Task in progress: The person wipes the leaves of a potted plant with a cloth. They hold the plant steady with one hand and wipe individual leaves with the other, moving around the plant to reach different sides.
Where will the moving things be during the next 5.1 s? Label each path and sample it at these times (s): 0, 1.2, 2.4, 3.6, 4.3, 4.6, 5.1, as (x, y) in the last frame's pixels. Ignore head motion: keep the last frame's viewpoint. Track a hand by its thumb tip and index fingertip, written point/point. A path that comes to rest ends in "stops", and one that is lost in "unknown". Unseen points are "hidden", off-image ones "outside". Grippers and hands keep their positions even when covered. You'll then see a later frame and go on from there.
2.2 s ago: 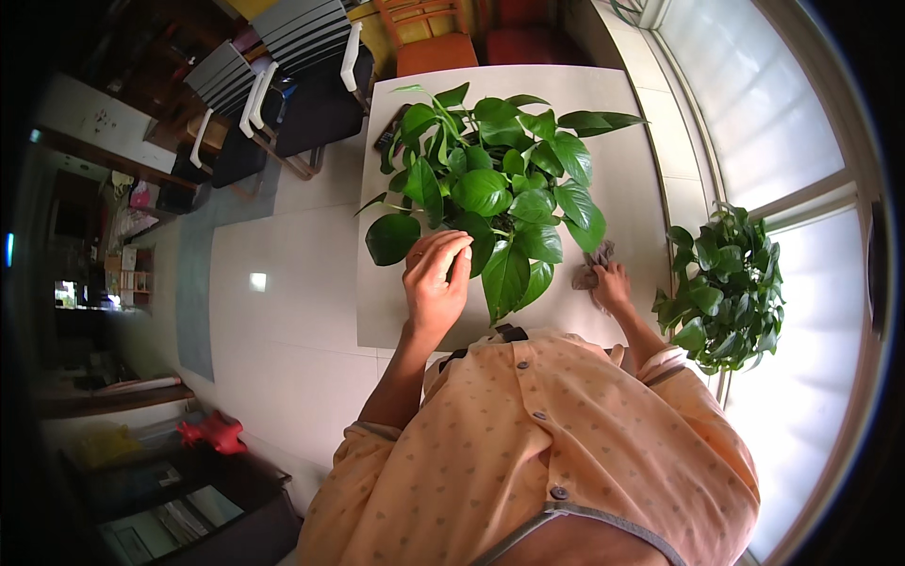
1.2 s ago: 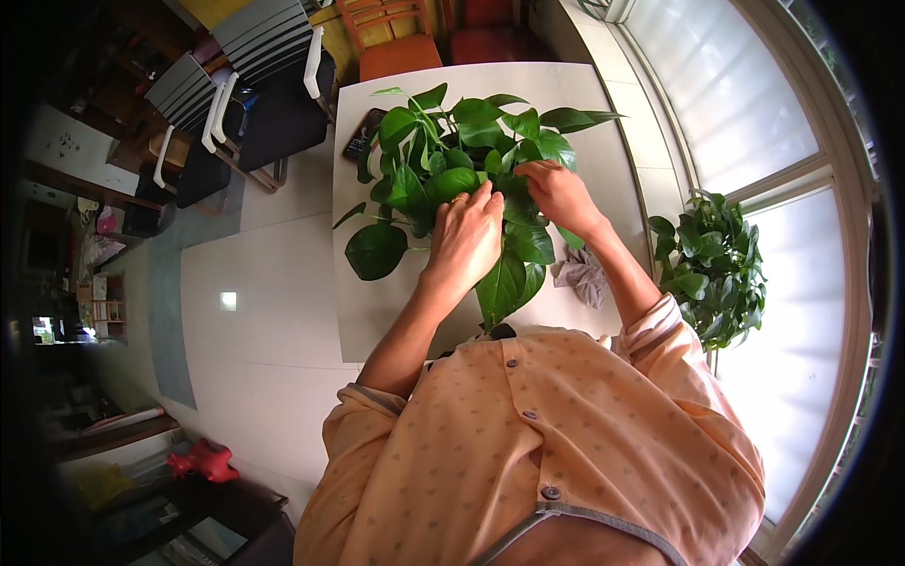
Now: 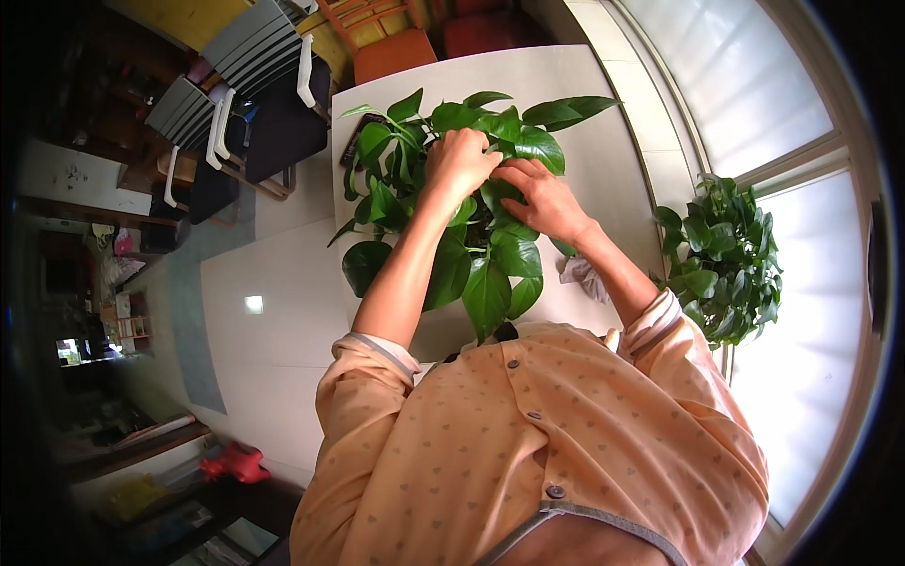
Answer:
left hand: (493, 159)/(481, 150) (491, 206)/(488, 207) (494, 229)/(492, 215) (482, 188)/(483, 175) (481, 176)/(480, 179) (466, 177)/(461, 185) (457, 165)/(454, 173)
right hand: (505, 203)/(498, 184) (486, 162)/(476, 156) (538, 192)/(524, 173) (509, 149)/(517, 145) (529, 157)/(533, 152) (529, 155)/(532, 156) (534, 183)/(528, 169)

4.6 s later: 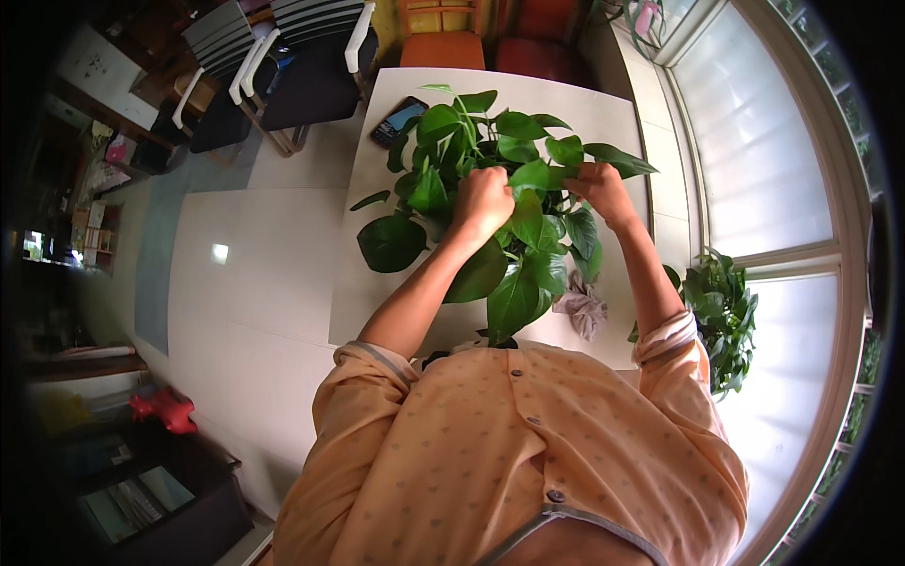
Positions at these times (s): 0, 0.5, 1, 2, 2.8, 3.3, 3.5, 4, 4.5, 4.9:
gray cloth: (583, 306) (583, 306) (583, 306) (584, 316) (480, 320) (480, 336) (491, 338) (536, 327) (546, 327) hidden
left hand: (505, 185)/(498, 191) (501, 172)/(494, 178) (535, 187)/(534, 176) (432, 298)/(434, 287) (456, 295)/(456, 292) (491, 311)/(487, 308) (499, 319)/(497, 315) (450, 264)/(445, 256) (435, 228)/(435, 225) (437, 221)/(440, 217)
right hand: (565, 184)/(567, 186) (566, 210)/(564, 197) (631, 224)/(631, 212) (577, 317)/(588, 294) (488, 307)/(487, 298) (497, 327)/(489, 312) (504, 334)/(496, 318) (555, 321)/(542, 309) (559, 291)/(557, 278) (570, 246)/(564, 238)

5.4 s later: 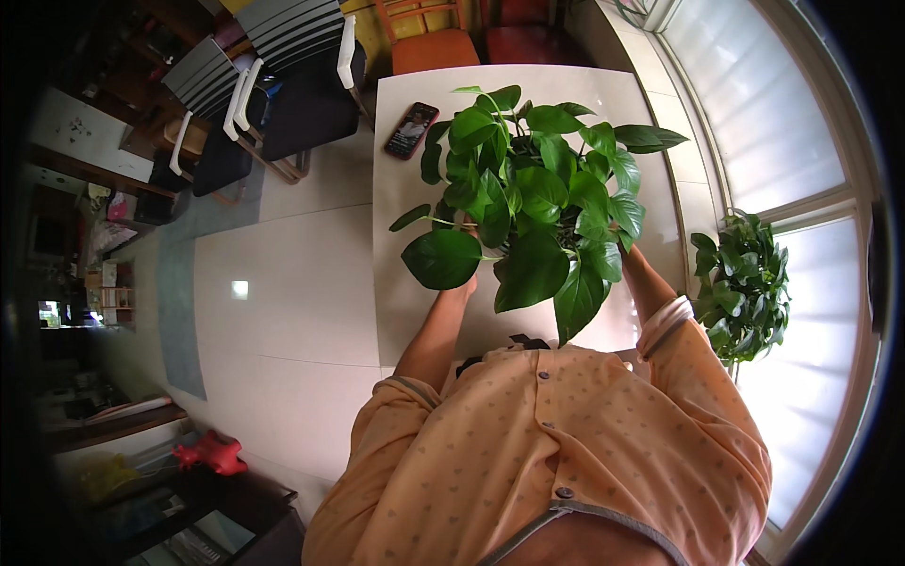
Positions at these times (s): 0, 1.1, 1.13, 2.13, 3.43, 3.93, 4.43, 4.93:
gray cloth: hidden (513, 307) (514, 308) (590, 302) (633, 257) (642, 295) (692, 273) (655, 272)
left hand: (471, 234)/(468, 222) (485, 162)/(505, 165) (486, 163)/(505, 164) (439, 284)/(452, 270) (602, 246)/(608, 238) (590, 230)/(601, 220) (592, 276)/(601, 270) (607, 267)/(617, 261)
right hand: (592, 200)/(586, 197) (530, 299)/(535, 291) (530, 300)/(534, 292) (588, 299)/(592, 279) (642, 274)/(624, 245) (660, 318)/(649, 298) (693, 284)/(683, 249) (657, 285)/(647, 251)

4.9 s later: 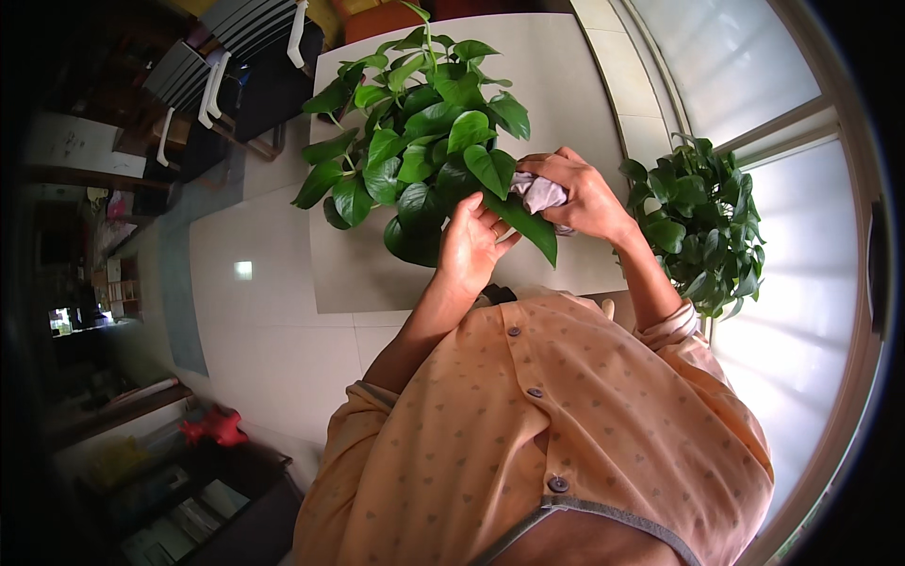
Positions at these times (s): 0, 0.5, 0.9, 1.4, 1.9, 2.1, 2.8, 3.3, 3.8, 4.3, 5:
gray cloth: (540, 195) (515, 221) (526, 250) (535, 307) (486, 290) (463, 269) (438, 234) (433, 257) (438, 281) (440, 270) (347, 241)
left hand: (475, 191)/(498, 187) (474, 188)/(505, 181) (480, 177)/(510, 178) (472, 186)/(516, 194) (369, 242)/(398, 246) (393, 220)/(423, 224) (416, 200)/(455, 210) (421, 194)/(459, 208) (413, 196)/(449, 200) (394, 231)/(424, 207) (336, 210)/(358, 197)
right hand: (548, 211)/(522, 171) (530, 237)/(502, 203) (535, 285)/(512, 243) (541, 325)/(527, 288) (492, 311)/(485, 263) (466, 285)/(460, 239) (447, 264)/(432, 215) (443, 291)/(420, 248) (445, 307)/(428, 272) (444, 288)/(436, 230) (365, 263)/(335, 221)

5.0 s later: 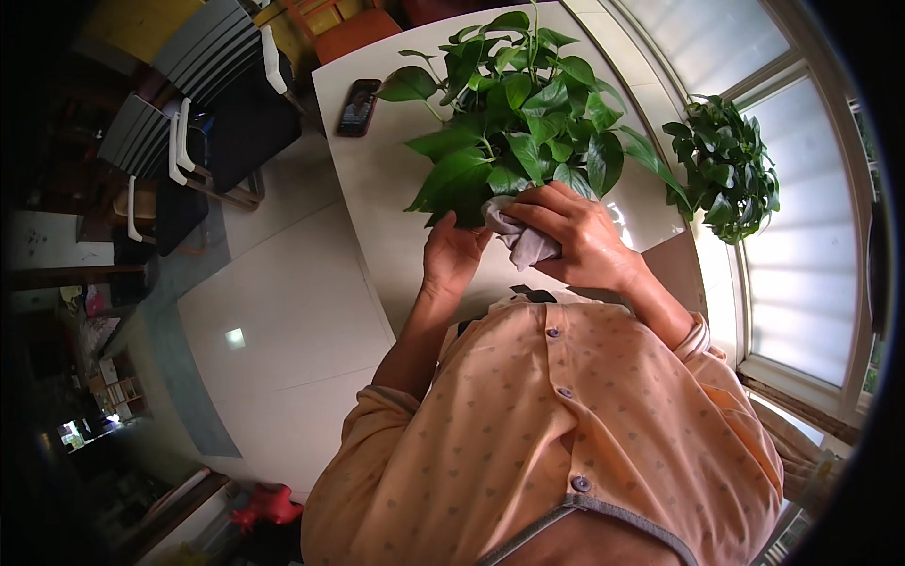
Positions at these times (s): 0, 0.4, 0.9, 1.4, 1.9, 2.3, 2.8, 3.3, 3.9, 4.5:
gray cloth: (520, 235) (479, 250) (504, 248) (546, 255) (550, 185) (501, 182) (475, 196) (456, 248) (513, 253) (568, 178)
left hand: (443, 216)/(463, 196) (444, 221)/(485, 206) (441, 220)/(481, 204) (388, 212)/(422, 192) (404, 185)/(433, 175) (407, 167)/(441, 146) (407, 184)/(453, 157) (397, 190)/(451, 159) (352, 180)/(408, 155) (414, 125)/(431, 118)
right hand: (541, 255)/(509, 212) (498, 267)/(468, 244) (520, 254)/(502, 237) (556, 268)/(533, 227) (553, 187)/(546, 139) (500, 193)/(491, 149) (480, 224)/(465, 174) (472, 272)/(436, 229) (524, 268)/(481, 227) (566, 185)/(549, 136)

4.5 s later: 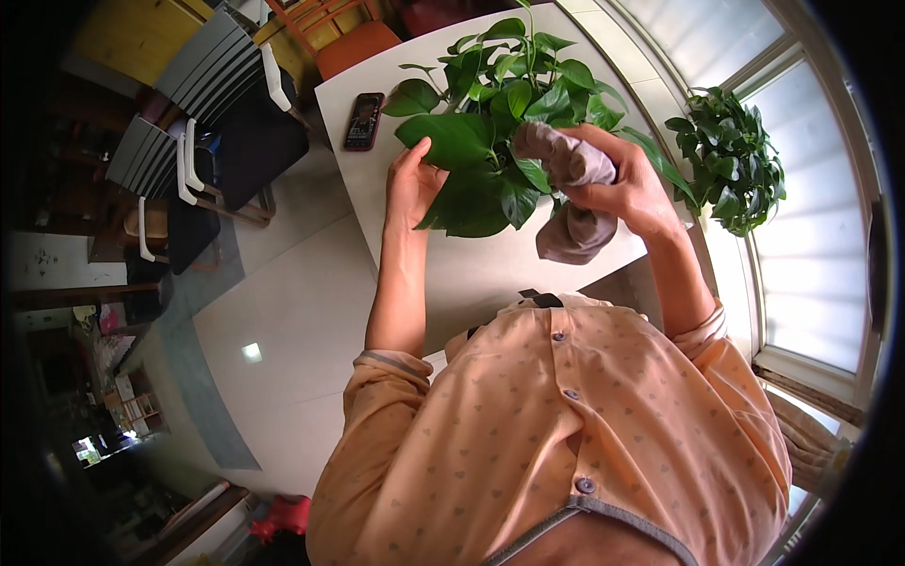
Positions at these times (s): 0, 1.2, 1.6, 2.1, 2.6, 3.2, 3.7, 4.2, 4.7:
gray cloth: (574, 184) (554, 188) (621, 210) (640, 222) (649, 234) (569, 216) (570, 217) (617, 246) (584, 252)
left hand: (420, 138)/(436, 130) (416, 157)/(422, 141) (396, 215)/(404, 195) (461, 254)/(477, 244) (528, 230)/(530, 215) (531, 197)/(542, 187) (535, 191)/(542, 179) (532, 201)/(547, 186) (530, 216)/(535, 204)
right hand: (572, 191)/(553, 144) (560, 204)/(534, 148) (629, 223)/(610, 155) (653, 226)/(627, 161) (646, 235)/(629, 182) (572, 229)/(550, 181) (587, 255)/(560, 216) (628, 268)/(602, 230) (598, 265)/(567, 230)

